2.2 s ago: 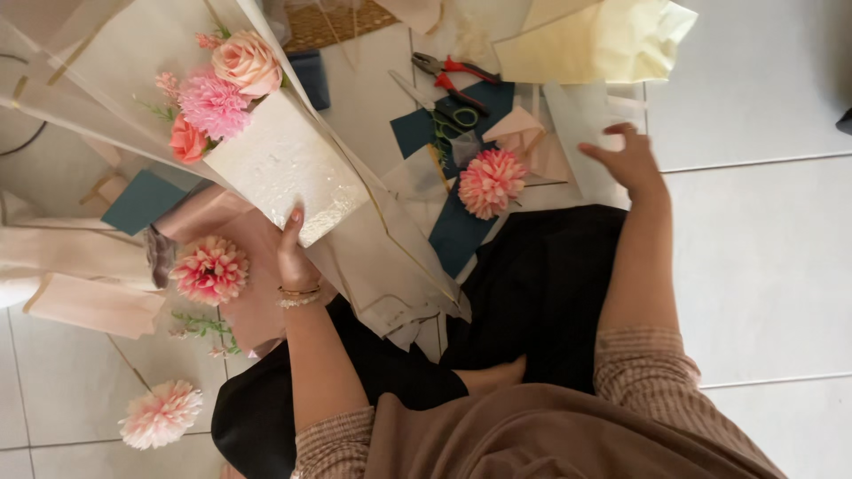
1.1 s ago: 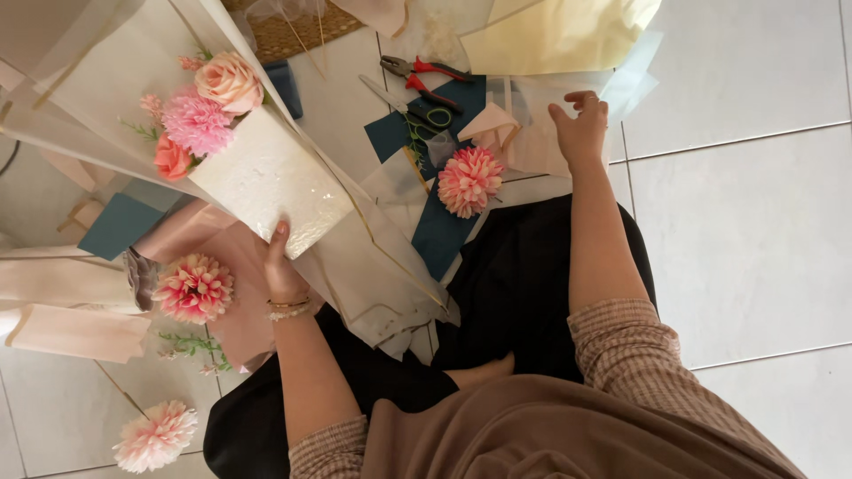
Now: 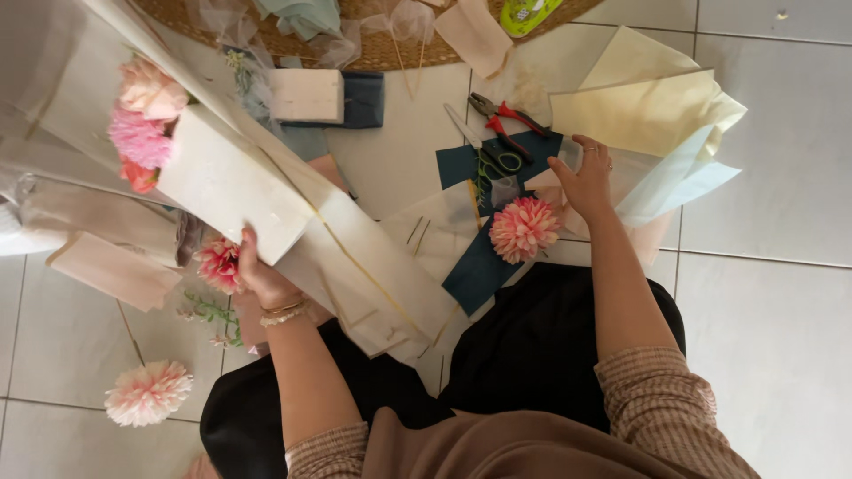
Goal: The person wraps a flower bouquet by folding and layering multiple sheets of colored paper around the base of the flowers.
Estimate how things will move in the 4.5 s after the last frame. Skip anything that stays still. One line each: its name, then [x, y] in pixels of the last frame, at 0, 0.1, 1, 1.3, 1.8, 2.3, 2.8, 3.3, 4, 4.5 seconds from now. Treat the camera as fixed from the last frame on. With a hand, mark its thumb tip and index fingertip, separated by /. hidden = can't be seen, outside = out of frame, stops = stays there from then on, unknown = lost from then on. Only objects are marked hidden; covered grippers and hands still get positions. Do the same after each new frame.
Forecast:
flower bouquet with white foam base and translucent wrap: [233, 186] [198, 199] [401, 189] [402, 185] [405, 206] stops
metallic pink wrapping sheet with yellow back: [273, 299] [273, 299] [273, 299] [273, 299] [239, 255] outside [412, 353] outside outside outside
left hand: [249, 226]/[256, 238] [221, 238]/[225, 248] [422, 207]/[404, 194] [387, 195]/[378, 197] [279, 208]/[273, 203] [326, 342]/[328, 322] [270, 380]/[203, 340] [264, 390]/[245, 372] outside outside/[243, 470]
right hand: [548, 160]/[574, 139] [549, 161]/[575, 141] [544, 160]/[567, 141] [545, 158]/[567, 140] [553, 151]/[567, 135] [419, 377]/[397, 323] [509, 288]/[512, 247] [553, 316]/[549, 279] [403, 424]/[386, 352] [397, 416]/[391, 330]

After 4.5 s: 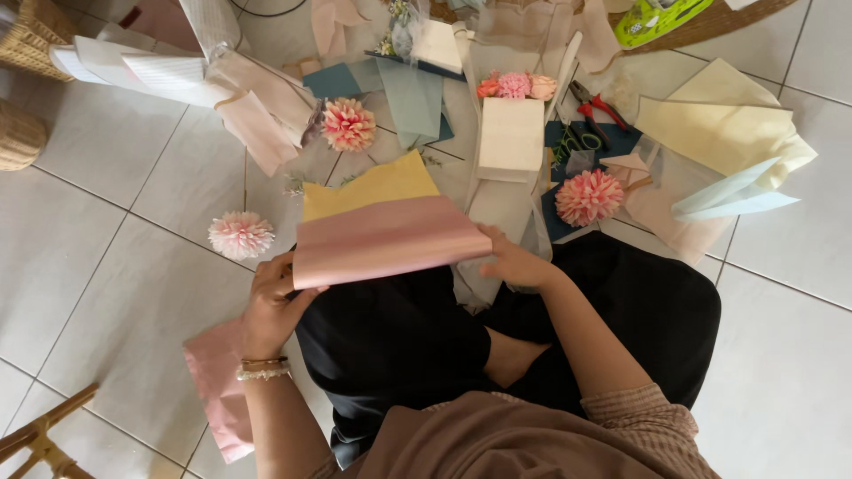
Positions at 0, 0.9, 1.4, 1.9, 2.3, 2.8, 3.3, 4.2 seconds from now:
metallic pink wrapping sheet with yellow back: [386, 233] [493, 195] [618, 192] [635, 257] [578, 252] [509, 228] [489, 228] [487, 233]
left hand: [325, 291]/[326, 281] [461, 166]/[449, 130] [420, 184]/[508, 182] [451, 165]/[531, 187] [527, 189]/[557, 226] [458, 156]/[450, 112] [450, 156]/[456, 142] [464, 153]/[462, 145]
right hand: [463, 274]/[462, 233] [564, 173]/[571, 165] [712, 197]/[726, 193] [685, 156]/[705, 118] [615, 142]/[628, 110] [587, 151]/[599, 121] [551, 177]/[576, 128] [538, 171]/[539, 151]

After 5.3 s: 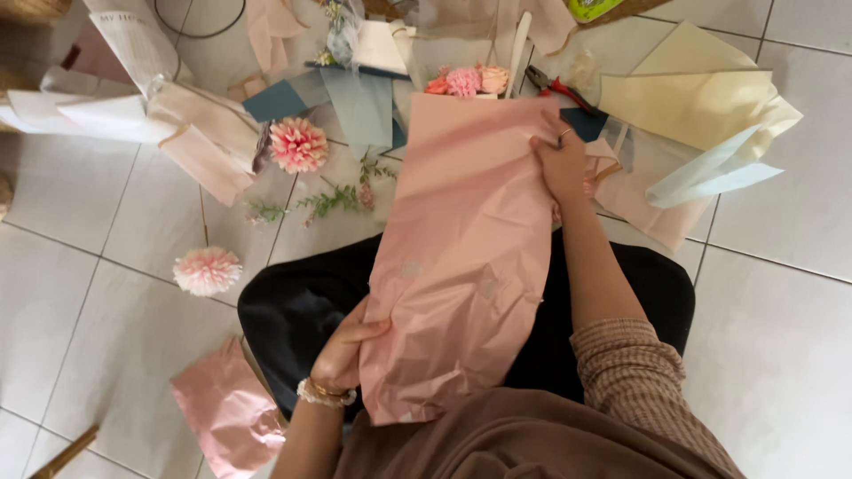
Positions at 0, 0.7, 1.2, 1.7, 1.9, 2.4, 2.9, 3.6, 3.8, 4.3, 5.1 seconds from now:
flower bouquet with white foam base and translucent wrap: [466, 85] [466, 85] [466, 85] [466, 85] [466, 85] [466, 85] [472, 86] [495, 13] outside outside outside
metallic pink wrapping sheet with yellow back: [463, 253] [478, 261] [482, 244] [481, 246] [479, 257] [481, 261] [484, 253] [492, 229] [497, 233] [464, 282] [471, 278]
left hand: [398, 332]/[403, 296] [484, 185]/[460, 140] [487, 197]/[446, 150] [489, 191]/[459, 140] [482, 194]/[465, 144] [473, 167]/[438, 137] [463, 152]/[439, 139] [473, 140]/[434, 95] [485, 148]/[432, 80] [425, 204]/[260, 73] [385, 186]/[355, 88]
right hand: [533, 143]/[544, 112] [520, 169]/[520, 140] [514, 170]/[517, 140] [503, 174]/[525, 133] [466, 196]/[489, 149] [467, 177]/[504, 137] [477, 156]/[500, 138] [513, 145]/[549, 95] [536, 151]/[601, 84] [525, 198]/[655, 105] [550, 200]/[657, 123]

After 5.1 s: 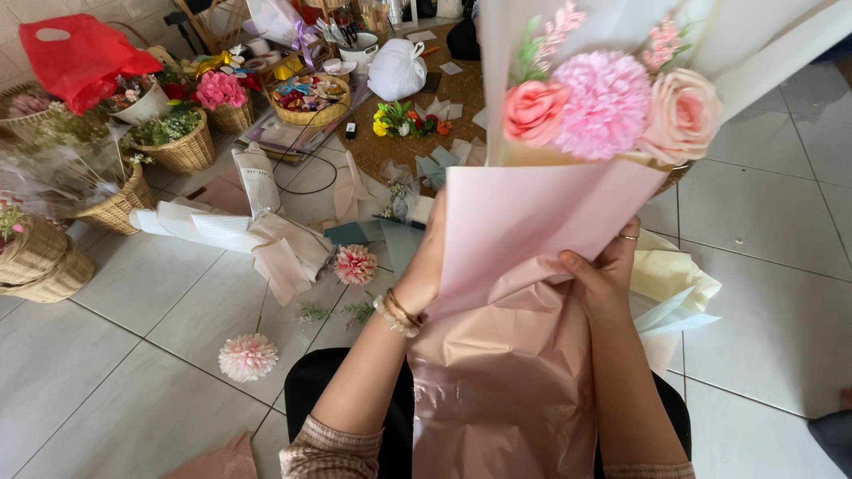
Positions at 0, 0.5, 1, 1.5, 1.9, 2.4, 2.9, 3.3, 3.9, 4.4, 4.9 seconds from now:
flower bouquet with white foam base and translucent wrap: [586, 149] [444, 117] [377, 141] [508, 214] [533, 227] [481, 180] [471, 176] [489, 179] [499, 187] [504, 195] [424, 193]
metallic pink wrapping sheet with yellow back: [513, 319] [533, 312] [713, 245] [687, 268] [664, 289] [605, 219] [580, 218] [564, 244] [550, 250] [556, 245] [539, 226]
left hand: [485, 227]/[471, 188] [448, 210]/[408, 160] [371, 183]/[369, 150] [481, 252]/[473, 199] [496, 262]/[490, 209] [466, 218]/[432, 168] [464, 222]/[430, 175] [470, 225]/[429, 178] [464, 218]/[438, 183] [486, 234]/[433, 191] [433, 223]/[402, 209]
right hand: [564, 261]/[614, 224] [612, 241]/[673, 204] outside unknown

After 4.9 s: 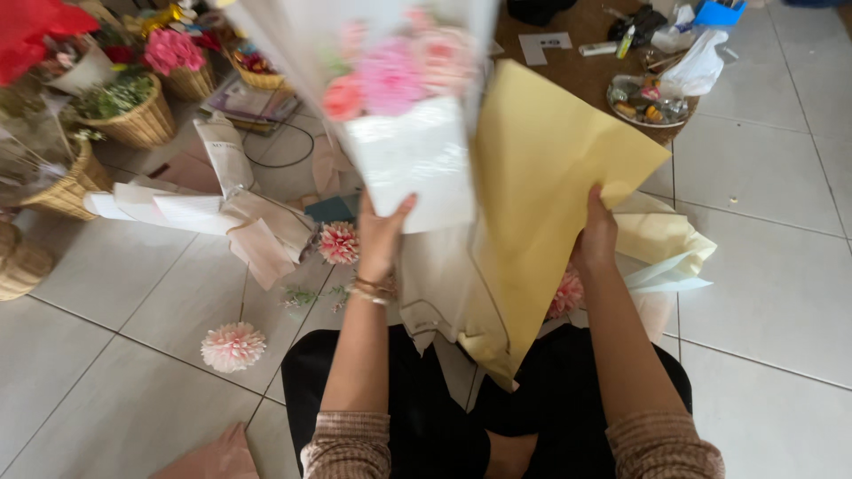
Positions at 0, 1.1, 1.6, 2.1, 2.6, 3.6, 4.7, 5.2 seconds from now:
flower bouquet with white foam base and translucent wrap: [415, 166] [359, 192] [395, 204] [395, 213] [400, 219] [396, 227] stops
metallic pink wrapping sheet with yellow back: [546, 200] [538, 240] [525, 200] stops
pale pink sheet with gold edge: [485, 128] [485, 128] [485, 128] [485, 128] [498, 122] [485, 281] [480, 257] [476, 255]
left hand: [427, 201]/[390, 185] [363, 215]/[349, 216] [399, 210]/[378, 233] [399, 221]/[380, 240] [404, 229]/[391, 244] [462, 280]/[468, 266] [400, 233]/[404, 239] [435, 247]/[376, 204]
right hand: [600, 196]/[586, 194] [617, 261]/[677, 282] [507, 194]/[517, 178] [498, 163]/[502, 149] [509, 123]/[509, 114] [554, 232]/[559, 240] [540, 252]/[555, 245] [538, 256]/[532, 242]

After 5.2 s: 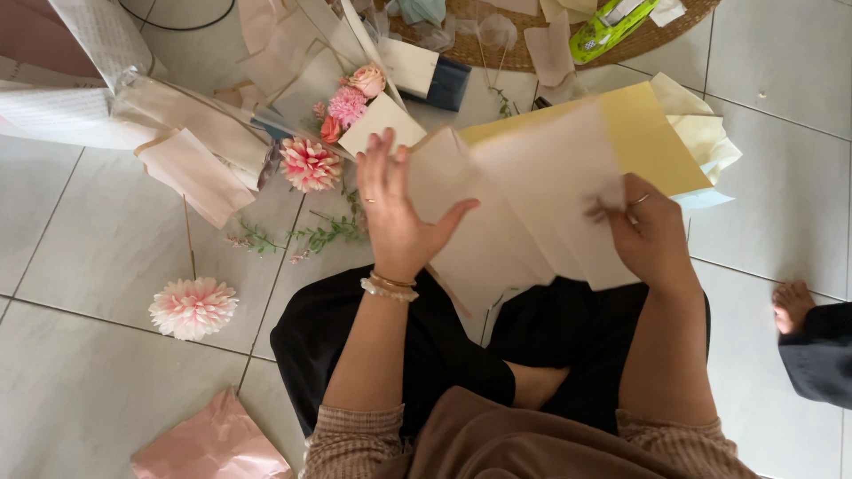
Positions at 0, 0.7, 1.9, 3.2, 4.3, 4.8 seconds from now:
pale pink sheet with gold edge: [526, 206] [593, 172] [532, 174] stops
pale pink sheet with gold edge: [264, 24] [264, 24] [264, 24] [264, 24] [408, 37] [650, 174]
left hand: [479, 202]/[400, 145] [438, 191]/[420, 184] [406, 216]/[380, 211] [373, 159]/[379, 174] [341, 155]/[376, 126] [284, 128]/[288, 128]
right hand: [606, 207]/[602, 189] [634, 179]/[639, 169] [671, 219]/[700, 211] outside [448, 119]/[456, 93] [656, 242]/[666, 219]

